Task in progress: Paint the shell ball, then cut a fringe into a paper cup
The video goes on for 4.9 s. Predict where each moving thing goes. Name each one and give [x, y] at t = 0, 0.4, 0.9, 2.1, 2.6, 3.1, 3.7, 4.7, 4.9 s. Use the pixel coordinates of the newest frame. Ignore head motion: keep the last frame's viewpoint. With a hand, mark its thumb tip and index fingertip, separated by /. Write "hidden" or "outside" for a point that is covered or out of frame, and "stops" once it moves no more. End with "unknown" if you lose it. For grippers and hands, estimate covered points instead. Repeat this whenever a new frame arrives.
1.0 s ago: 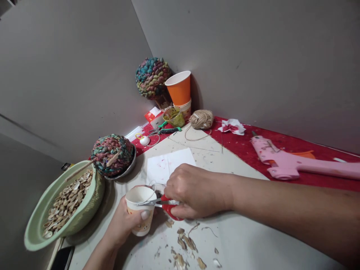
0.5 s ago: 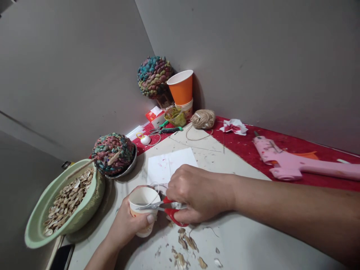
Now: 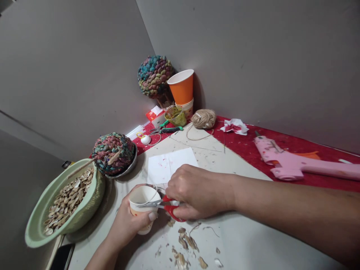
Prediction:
small printed paper cup: [145, 208] [145, 207] [144, 203] [141, 204] [144, 204] [143, 203] [144, 203] [145, 202] [142, 199]
red-handled scissors: [164, 203] [164, 205] [162, 205] [162, 200] [162, 202] [160, 201] [161, 202] [160, 200] [159, 184]
left hand: [157, 213]/[154, 193] [158, 212]/[152, 193] [158, 207]/[148, 187] [155, 206]/[149, 191] [157, 208]/[150, 191] [156, 205]/[149, 191] [157, 206]/[149, 188] [157, 206]/[148, 187] [153, 202]/[140, 182]
right hand: [174, 210]/[180, 204] [171, 210]/[180, 206] [171, 211]/[178, 202] [172, 206]/[181, 202] [173, 208]/[178, 199] [171, 205]/[176, 198] [171, 207]/[177, 200] [169, 205]/[176, 201] [167, 188]/[179, 193]

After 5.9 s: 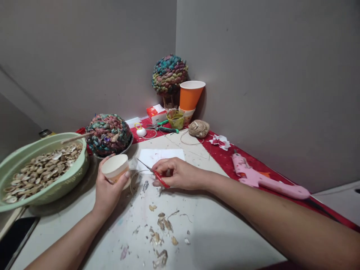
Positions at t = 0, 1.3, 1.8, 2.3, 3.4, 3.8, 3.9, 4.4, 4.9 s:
small printed paper cup: [116, 171] [121, 172] [115, 176] [117, 175] [118, 175] [121, 175] [122, 175] [125, 174] [126, 173]
red-handled scissors: [156, 175] hidden hidden outside [125, 256] [177, 205] [173, 209] [165, 195] [172, 204]
left hand: [129, 170]/[114, 157] [129, 174]/[118, 159] [121, 169]/[116, 165] [120, 165]/[120, 167] [124, 169]/[121, 166] [128, 170]/[122, 163] [130, 170]/[123, 162] [132, 171]/[125, 161] [137, 176]/[125, 158]

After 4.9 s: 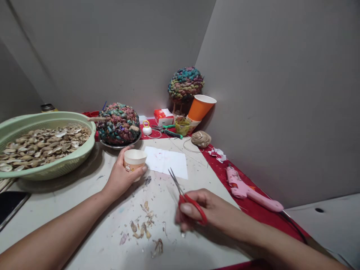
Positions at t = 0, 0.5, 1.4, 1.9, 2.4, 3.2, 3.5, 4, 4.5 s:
small printed paper cup: [135, 162] [138, 164] [147, 164] [154, 154] [152, 155] [148, 152] [147, 150] [154, 151] [153, 151]
red-handled scissors: [183, 197] [167, 192] [177, 159] [182, 152] [183, 152] [188, 142] [179, 146] [179, 147] [176, 150]
left hand: [146, 166]/[135, 148] [147, 172]/[137, 149] [154, 174]/[143, 152] [146, 160]/[145, 149] [139, 154]/[149, 158] [158, 158]/[149, 144] [152, 155]/[144, 143] [155, 157]/[151, 145] [158, 158]/[152, 144]
right hand: [179, 209]/[181, 225] [165, 208]/[157, 216] [167, 170]/[161, 161] [175, 162]/[163, 157] [179, 163]/[164, 159] [183, 147]/[168, 147] [173, 151]/[165, 155] [171, 150]/[166, 158] [165, 159]/[165, 162]

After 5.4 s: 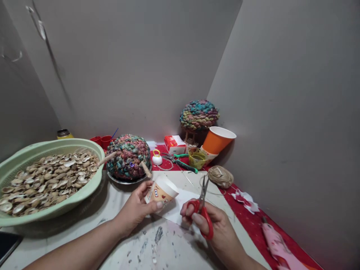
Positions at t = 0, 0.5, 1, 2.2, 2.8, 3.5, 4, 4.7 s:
small printed paper cup: [162, 194] [165, 200] [161, 191] [159, 192] [162, 197] [158, 199] [159, 200] [158, 203]
red-handled scissors: [201, 204] [195, 203] [190, 206] [193, 205] [193, 210] [194, 227] [194, 235] [200, 242]
left hand: [164, 203]/[160, 185] [170, 221]/[169, 191] [162, 203]/[157, 182] [159, 195]/[160, 181] [158, 195]/[157, 186] [153, 188]/[157, 186] [155, 190]/[158, 184] [157, 190]/[157, 192]
right hand: [189, 211]/[186, 216] [185, 215]/[181, 213] [179, 220]/[180, 218] [186, 219]/[191, 226] [189, 221]/[191, 234] [196, 246]/[210, 261] [194, 254]/[212, 264] [199, 263]/[222, 264]

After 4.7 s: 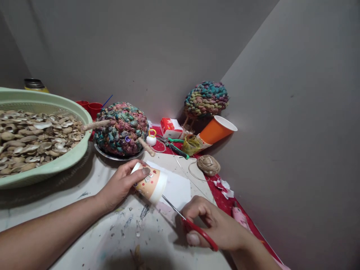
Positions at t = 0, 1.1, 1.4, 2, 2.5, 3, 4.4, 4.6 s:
small printed paper cup: [150, 183] [152, 187] [151, 189] stops
left hand: [150, 170]/[149, 172] [154, 171]/[149, 181] stops
right hand: [187, 243]/[202, 239] [189, 241]/[203, 243] [190, 241]/[205, 244] [190, 242]/[207, 241] [189, 248]/[206, 241] [186, 247]/[203, 243] [194, 245]/[198, 248] [193, 244]/[199, 247]

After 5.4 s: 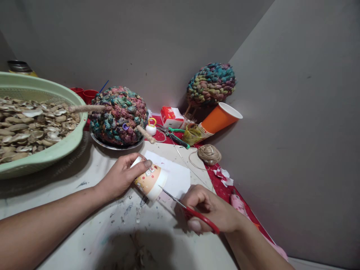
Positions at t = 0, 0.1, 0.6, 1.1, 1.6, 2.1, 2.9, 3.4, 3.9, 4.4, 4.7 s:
small printed paper cup: [150, 179] [149, 179] [150, 178] [150, 178] [150, 178] [150, 178] [152, 178] [157, 171] [153, 170] stops
left hand: [153, 162]/[148, 170] [152, 162]/[148, 170] [152, 162]/[147, 170] [153, 161]/[147, 170] [153, 161]/[148, 171] [153, 161]/[148, 170] [156, 163]/[151, 166] [156, 162]/[151, 155] stops

